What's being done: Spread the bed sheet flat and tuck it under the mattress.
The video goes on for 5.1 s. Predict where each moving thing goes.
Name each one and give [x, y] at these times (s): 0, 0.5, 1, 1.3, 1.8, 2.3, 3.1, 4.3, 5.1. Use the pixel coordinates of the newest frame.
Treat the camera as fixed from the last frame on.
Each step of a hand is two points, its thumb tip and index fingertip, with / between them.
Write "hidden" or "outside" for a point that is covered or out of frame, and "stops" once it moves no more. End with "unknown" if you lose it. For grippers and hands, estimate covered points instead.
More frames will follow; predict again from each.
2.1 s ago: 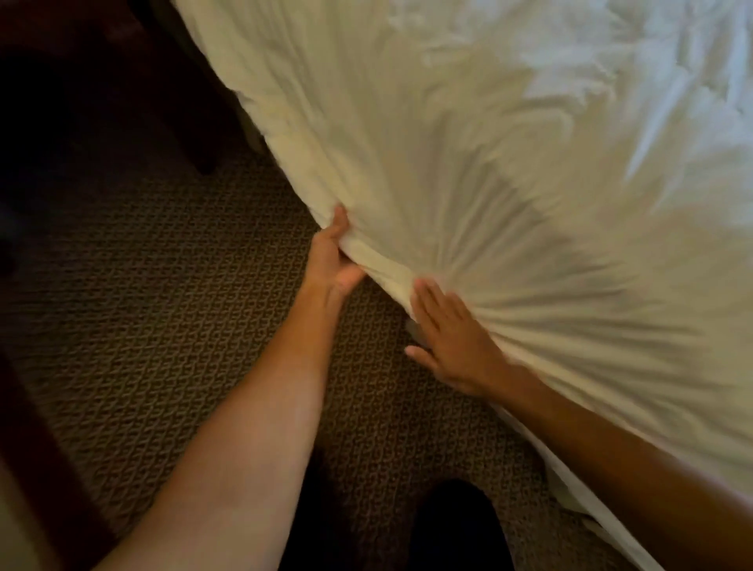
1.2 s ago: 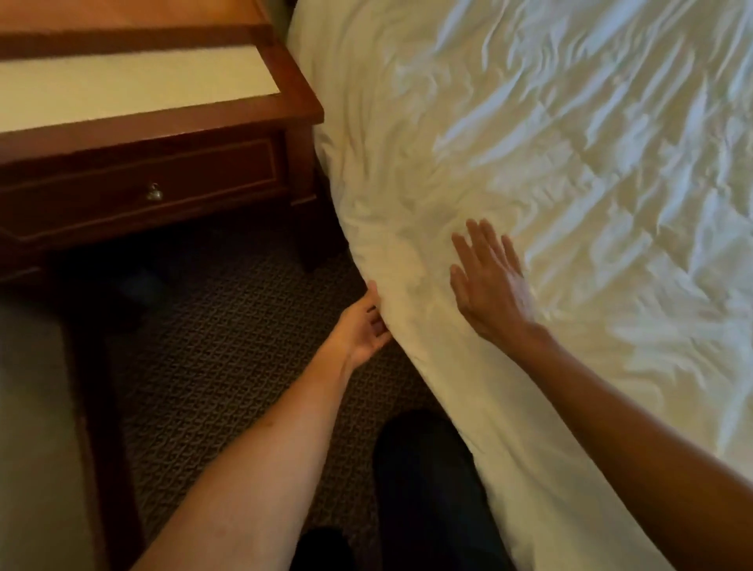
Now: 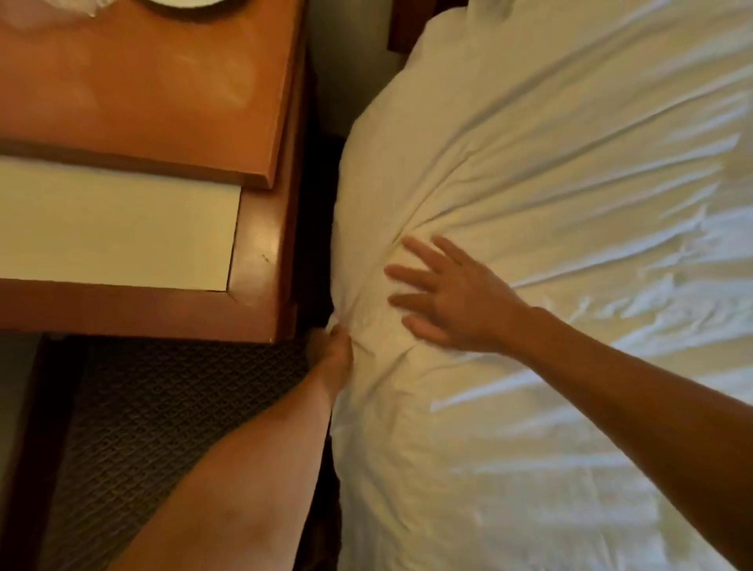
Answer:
white quilted duvet: [553, 283] [538, 200] [550, 190] [564, 193] [635, 143] [624, 203] outside outside outside
left hand: [340, 330]/[329, 336] [349, 195]/[351, 211] [356, 160]/[351, 179] [360, 139]/[349, 146] [474, 24]/[465, 43] [454, 28]/[449, 3] [528, 281]/[530, 233] outside outside
right hand: [405, 319]/[396, 298] [450, 181]/[436, 146] [450, 189]/[432, 148] [450, 188]/[432, 150] outside outside outside/[638, 570] outside unknown

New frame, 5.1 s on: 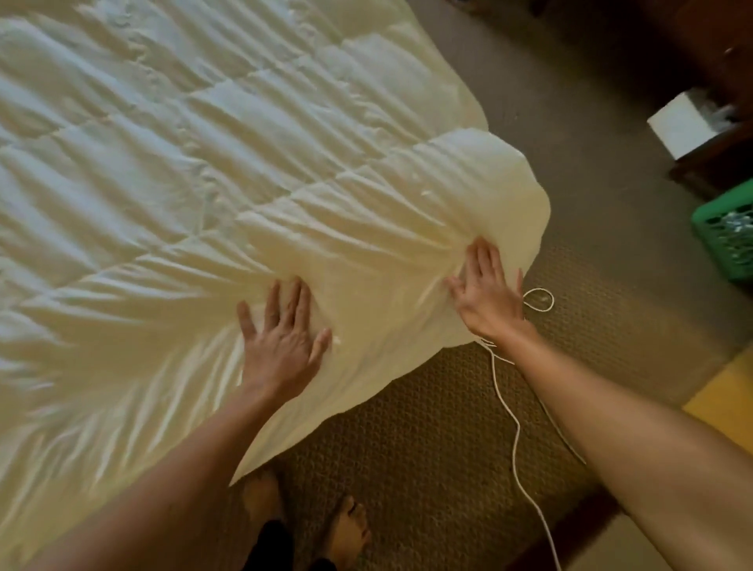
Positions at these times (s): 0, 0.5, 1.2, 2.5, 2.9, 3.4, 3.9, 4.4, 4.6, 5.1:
white quilted duvet: [224, 212] [311, 135] [360, 113] [404, 121] [376, 137] [349, 148] [326, 180] [365, 238] [372, 274] [351, 223]
left hand: [326, 327]/[300, 283] [411, 235]/[395, 199] [464, 182]/[448, 150] [472, 163]/[443, 146] [466, 202]/[437, 180] [409, 225]/[408, 231] [412, 326]/[423, 344] [423, 362]/[420, 355] [418, 380]/[423, 385] [419, 257]/[393, 240]
right hand: [453, 273]/[476, 242] [507, 197]/[530, 183] [524, 175]/[513, 196] [595, 255]/[560, 262] [536, 264]/[517, 265] [534, 268]/[532, 263] [542, 284]/[537, 297] [602, 300]/[588, 305] [594, 327]/[591, 331] [493, 226]/[477, 203]

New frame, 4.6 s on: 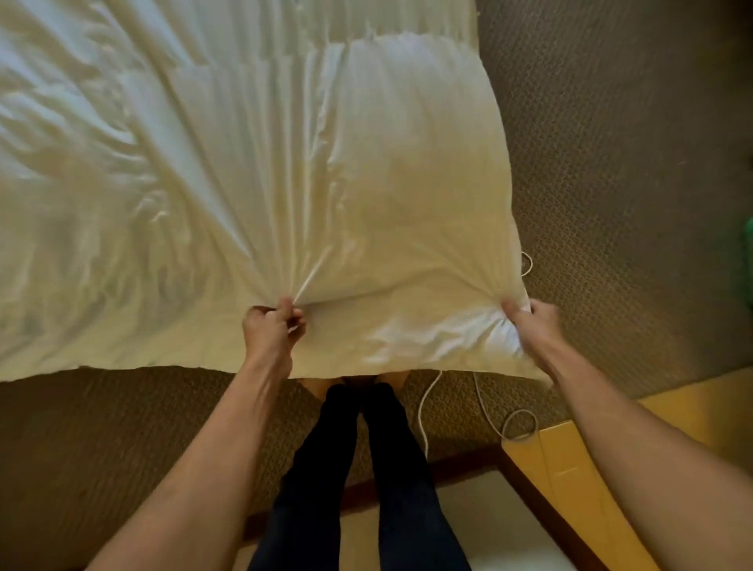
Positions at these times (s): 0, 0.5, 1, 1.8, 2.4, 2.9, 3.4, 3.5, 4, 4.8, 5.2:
white quilted duvet: [247, 177] [227, 109] [224, 67] [176, 87] [24, 29] stops
left hand: [289, 301]/[286, 307] [312, 173]/[289, 144] [286, 99]/[249, 61] [341, 248]/[321, 200] [281, 335]/[280, 280] [313, 154]/[295, 83] outside outside outside outside outside
right hand: [501, 303]/[501, 307] [412, 158]/[409, 125] [397, 80]/[410, 38] [393, 198]/[406, 157] [375, 300]/[385, 249] [450, 112]/[459, 78] outside outside outside outside outside

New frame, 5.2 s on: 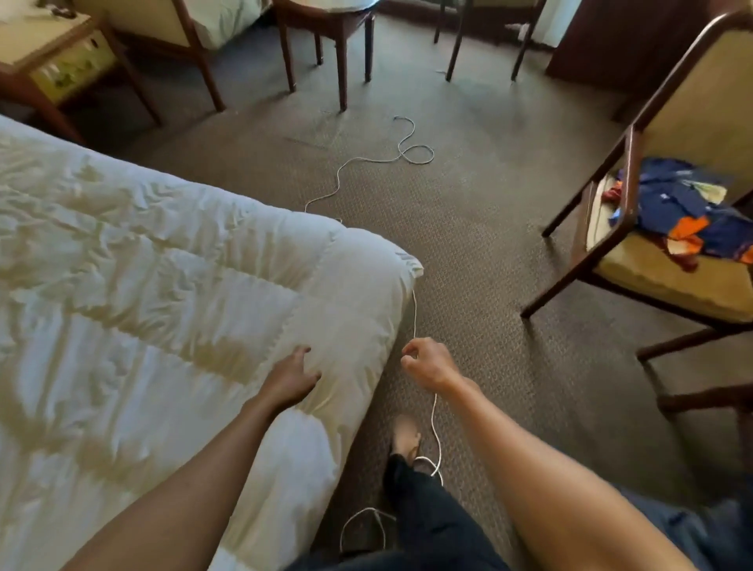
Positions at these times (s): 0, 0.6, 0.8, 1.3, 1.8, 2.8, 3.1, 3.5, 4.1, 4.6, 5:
white quilted duvet: [141, 353] [141, 353] [141, 353] [327, 228] [316, 228] [303, 253] [290, 234] [277, 200] [246, 167] [211, 188] [189, 189]
left hand: [319, 373]/[309, 348] [378, 240]/[371, 234] [386, 251]/[386, 243] [407, 241]/[390, 233] [379, 229]/[363, 224] [337, 218]/[330, 227] [341, 191]/[339, 211] [339, 182]/[337, 205] [289, 159]/[282, 166] [251, 160]/[245, 168] [239, 147]/[241, 166]
right hand: [406, 359]/[404, 360] [430, 224]/[428, 230] [425, 232]/[426, 238] [416, 231]/[416, 234] [415, 210]/[422, 222] [305, 207]/[304, 218] [316, 190]/[319, 203] [262, 161]/[264, 171] [258, 145]/[254, 148] [228, 143]/[227, 151] [156, 140]/[157, 149]

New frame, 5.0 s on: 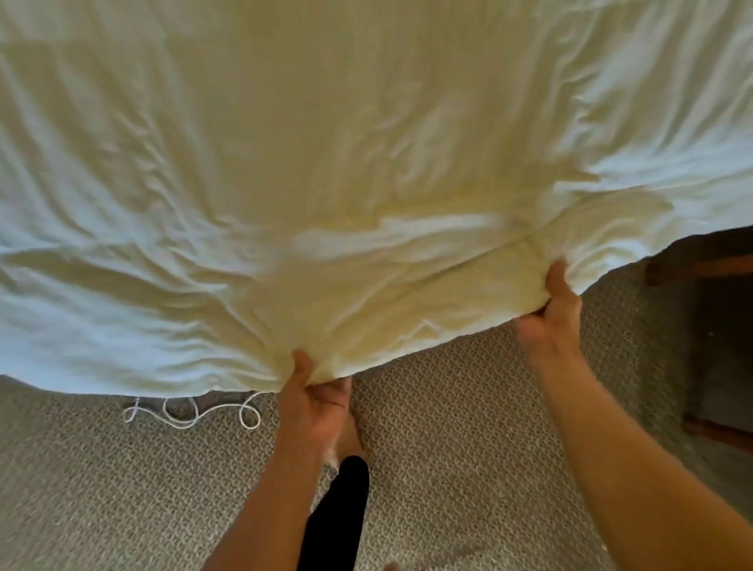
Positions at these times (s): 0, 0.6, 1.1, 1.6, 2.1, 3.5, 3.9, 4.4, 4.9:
white quilted duvet: [329, 165] [542, 168] [714, 133] outside outside outside outside outside outside
left hand: [311, 345]/[325, 330] [533, 298]/[527, 291] [716, 270]/[712, 262] outside outside outside outside outside outside
right hand: [544, 265]/[531, 257] [676, 317]/[639, 306] outside outside outside outside outside outside outside

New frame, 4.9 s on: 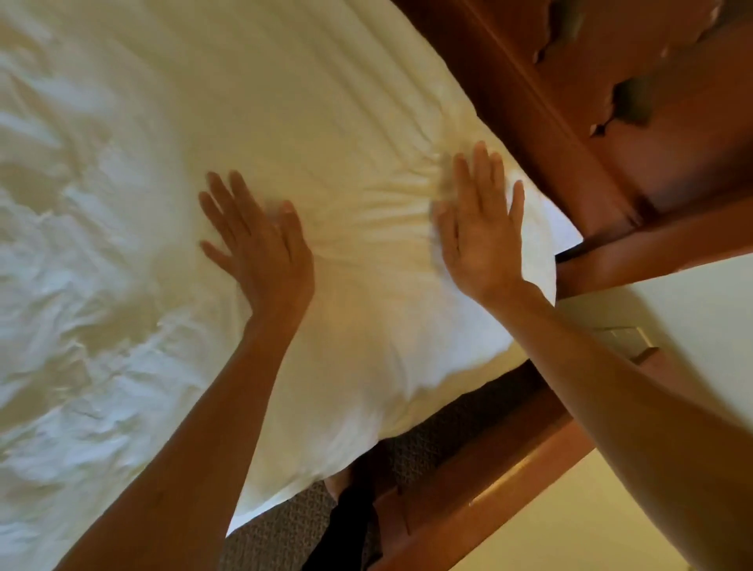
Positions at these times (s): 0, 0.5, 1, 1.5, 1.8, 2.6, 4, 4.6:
white quilted duvet: [224, 235] [153, 191] [113, 139] [109, 68] [141, 80] [85, 40] [125, 108] [145, 217]
left hand: [281, 205]/[231, 177] [275, 190]/[247, 145] [230, 128]/[184, 106] [243, 113]/[197, 91] [233, 130]/[171, 130] [182, 12]/[172, 8] [167, 64]/[133, 52] [188, 276]/[162, 255]
right hand: [442, 201]/[459, 155] [323, 160]/[317, 113] [367, 79]/[394, 49] [345, 67]/[360, 39] [350, 68]/[357, 39] outside outside [188, 166]/[165, 127]

